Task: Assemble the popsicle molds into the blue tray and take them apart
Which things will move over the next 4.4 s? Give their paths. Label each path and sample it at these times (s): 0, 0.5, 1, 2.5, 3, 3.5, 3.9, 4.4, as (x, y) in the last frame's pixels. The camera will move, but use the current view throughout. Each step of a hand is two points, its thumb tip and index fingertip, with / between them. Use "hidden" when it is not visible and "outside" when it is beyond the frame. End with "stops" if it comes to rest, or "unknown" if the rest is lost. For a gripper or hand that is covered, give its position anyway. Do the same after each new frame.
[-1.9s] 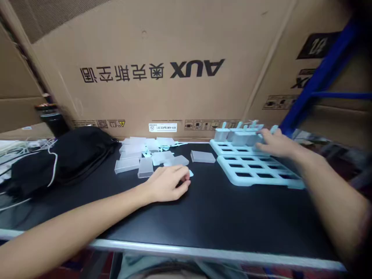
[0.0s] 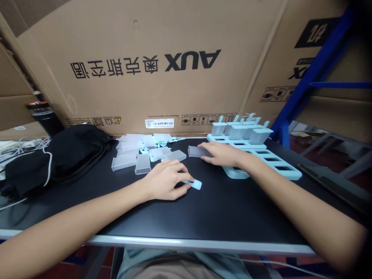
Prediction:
translucent mold cup: (199, 152) (198, 161) (191, 167) (181, 177) (186, 182) (181, 176) (169, 155) (202, 127)
light blue slotted lid: (194, 184) (193, 178) (191, 178) (189, 183) (189, 171) (184, 167) (171, 146) (209, 116)
light blue popsicle stick: (177, 139) (177, 139) (177, 139) (187, 142) (184, 152) (179, 142) (176, 136) (216, 105)
left hand: (189, 186)/(194, 182) (189, 185)/(186, 170) (190, 185)/(184, 168) (195, 192)/(190, 175) (195, 185)/(188, 183) (188, 179)/(183, 176) (178, 157)/(167, 162) (182, 162)/(177, 156)
right hand: (203, 158)/(199, 148) (204, 160)/(198, 155) (198, 175)/(198, 166) (187, 146)/(186, 144) (189, 156)/(184, 154) (180, 169)/(178, 166) (167, 160)/(162, 137) (203, 127)/(202, 114)

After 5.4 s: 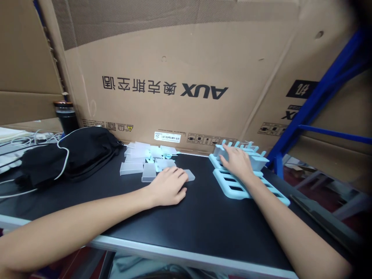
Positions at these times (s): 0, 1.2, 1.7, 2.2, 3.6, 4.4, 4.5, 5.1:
translucent mold cup: (185, 176) (183, 178) (184, 178) (188, 180) (195, 216) (188, 192) (188, 206) (191, 218)
light blue popsicle stick: hidden hidden hidden hidden (169, 158) (207, 163) (198, 171) (196, 176)
left hand: (186, 189)/(186, 184) (186, 188)/(186, 183) (185, 189)/(185, 183) (187, 191)/(191, 185) (198, 224)/(204, 216) (186, 200)/(194, 187) (184, 209)/(195, 201) (187, 220)/(196, 211)
right hand: (222, 155)/(223, 146) (226, 158)/(223, 149) (237, 172)/(239, 172) (242, 175)/(239, 173) (176, 164)/(170, 163) (203, 174)/(199, 154) (198, 178)/(192, 160) (174, 165)/(173, 166)

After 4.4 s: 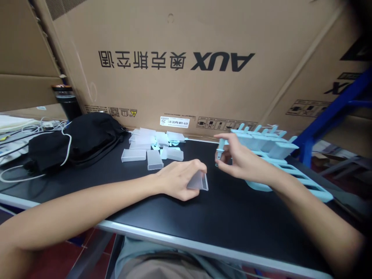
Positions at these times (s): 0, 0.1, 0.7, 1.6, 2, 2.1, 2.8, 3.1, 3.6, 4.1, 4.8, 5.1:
translucent mold cup: (197, 181) (197, 195) (200, 208) (191, 159) (183, 164) (182, 166) (186, 174) (190, 177) (192, 166) (202, 175) (188, 165) (189, 162)
light blue slotted lid: hidden hidden (176, 144) (203, 146) (190, 163) (187, 166) (193, 175) (196, 176) (198, 159) (205, 163) (194, 153) (192, 152)
light blue popsicle stick: (220, 150) (208, 158) (206, 164) hidden hidden hidden (201, 162) (214, 143) (217, 143) (218, 145) (196, 145) (194, 142)
left hand: (195, 189)/(205, 176) (193, 198)/(205, 190) (196, 209)/(206, 201) (204, 175)/(201, 154) (200, 176)/(194, 153) (195, 170)/(193, 160) (197, 178)/(199, 170) (204, 174)/(202, 174) (206, 174)/(203, 151) (207, 178)/(208, 154) (195, 164)/(196, 145) (199, 166)/(188, 141)
right hand: (216, 162)/(211, 139) (209, 166)/(202, 146) (182, 151)/(181, 153) (204, 149)/(204, 158) (189, 163)/(194, 177) (189, 160)/(192, 176) (210, 169)/(205, 164) (212, 146)/(213, 143) (215, 141)/(219, 139) (216, 145)/(218, 143) (191, 158)/(190, 136) (192, 159)/(188, 151)

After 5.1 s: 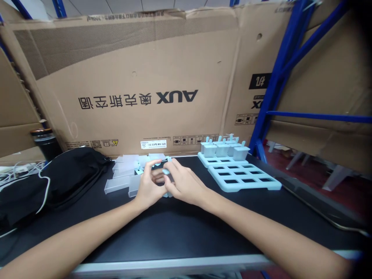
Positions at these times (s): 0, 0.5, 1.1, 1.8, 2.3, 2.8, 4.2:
translucent mold cup: (164, 181) (223, 151) stops
light blue slotted lid: (166, 171) (222, 144) stops
light blue popsicle stick: (167, 162) (221, 139) stops
left hand: (173, 183)/(161, 162) (174, 194)/(184, 195) (176, 205)/(185, 208) (177, 206)/(185, 209) (177, 207)/(186, 210) (176, 206)/(185, 210) (157, 174)/(153, 176)
right hand: (166, 177)/(163, 171) (219, 145)/(221, 143) (221, 150)/(223, 145) (221, 157)/(219, 150) (219, 153)/(222, 147) (220, 155)/(225, 148) (225, 157)/(225, 146)

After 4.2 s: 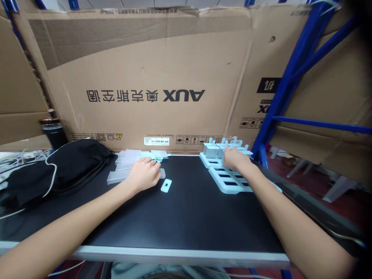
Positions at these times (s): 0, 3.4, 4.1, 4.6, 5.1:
translucent mold cup: (159, 153) (169, 151) (172, 159) (171, 155) (186, 163)
light blue slotted lid: hidden hidden (182, 165) (179, 165) (188, 194)
light blue popsicle stick: hidden hidden (186, 159) (205, 177) (205, 177)
left hand: (159, 169)/(155, 172) (188, 235)/(200, 239) (181, 200)/(183, 198) (177, 193)/(177, 189) (179, 193)/(179, 186)
right hand: (227, 158)/(228, 148) (174, 160)/(171, 156) (179, 165)/(176, 162) (177, 164)/(173, 158) (188, 171)/(189, 162)

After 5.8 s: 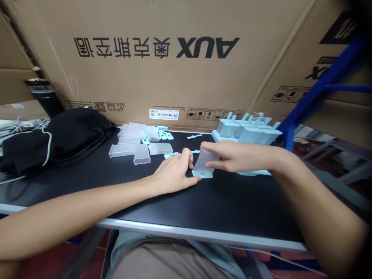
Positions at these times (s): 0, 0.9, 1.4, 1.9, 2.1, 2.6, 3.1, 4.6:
translucent mold cup: (205, 161) (191, 160) (191, 150) (186, 138) (174, 137) (170, 134) (185, 155) (187, 160)
light blue slotted lid: (202, 174) (192, 171) (187, 164) (183, 153) (186, 146) (184, 137) (196, 146) (188, 153)
light blue popsicle stick: (195, 152) (195, 152) (195, 152) (199, 151) (198, 151) (200, 146) (210, 138) (195, 145)
left hand: (201, 179)/(193, 164) (193, 172)/(188, 156) (191, 162)/(187, 150) (187, 148)/(182, 137) (184, 143)/(177, 134) (179, 137)/(167, 123) (188, 149)/(170, 151) (198, 163)/(193, 155)
right hand: (208, 167)/(212, 163) (194, 157)/(188, 151) (210, 140)/(195, 135) (202, 153)/(198, 152) (204, 155)/(202, 154) (207, 150)/(202, 149) (201, 144)/(197, 136) (200, 125)/(187, 116)

